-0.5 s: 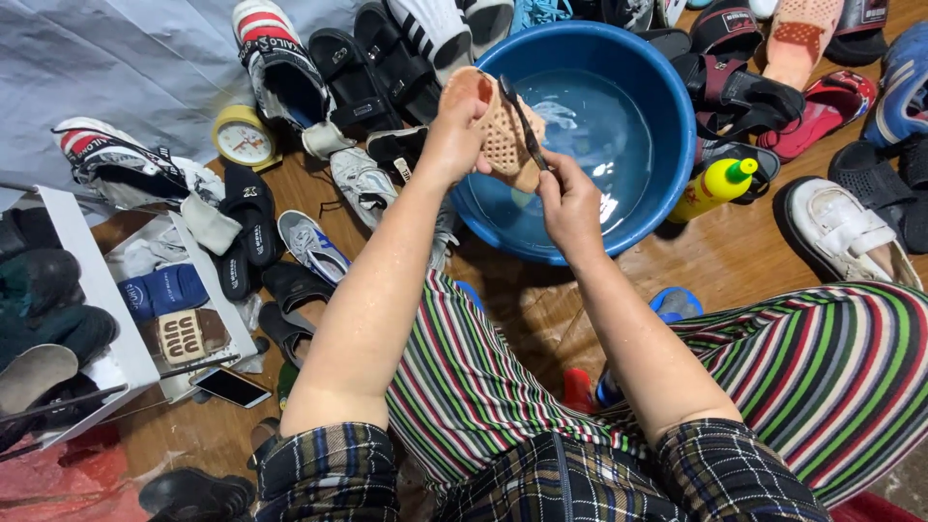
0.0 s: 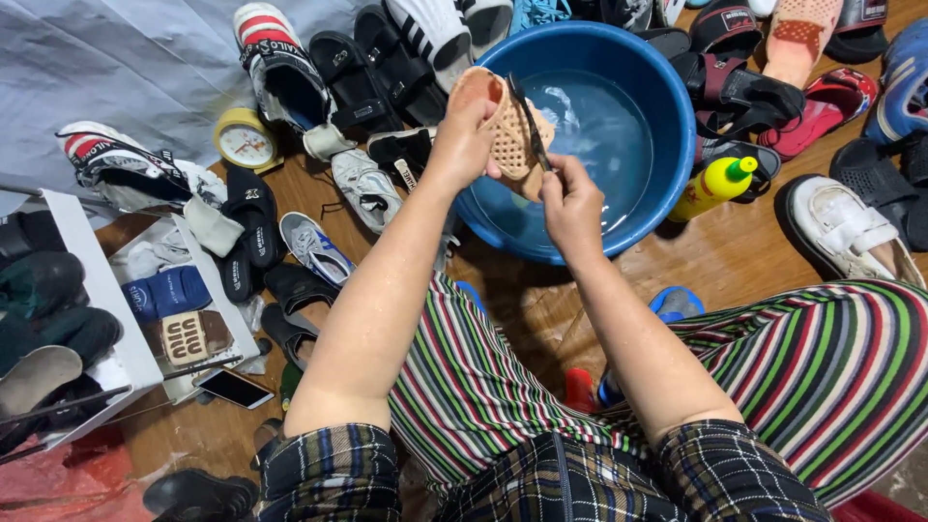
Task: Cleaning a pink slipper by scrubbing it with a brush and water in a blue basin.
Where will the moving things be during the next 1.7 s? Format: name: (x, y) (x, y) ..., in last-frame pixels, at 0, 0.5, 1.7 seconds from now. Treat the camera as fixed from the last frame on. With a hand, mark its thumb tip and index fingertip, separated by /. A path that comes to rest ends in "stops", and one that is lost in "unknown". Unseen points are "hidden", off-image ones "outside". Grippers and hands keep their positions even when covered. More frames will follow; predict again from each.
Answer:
pink perforated slipper: (506, 130) (506, 116) (489, 102)
left hand: (485, 139)/(506, 128) (491, 111)/(504, 112) (498, 104)/(487, 101)
right hand: (551, 175)/(543, 161) (545, 174)/(538, 166) (550, 185)/(535, 178)

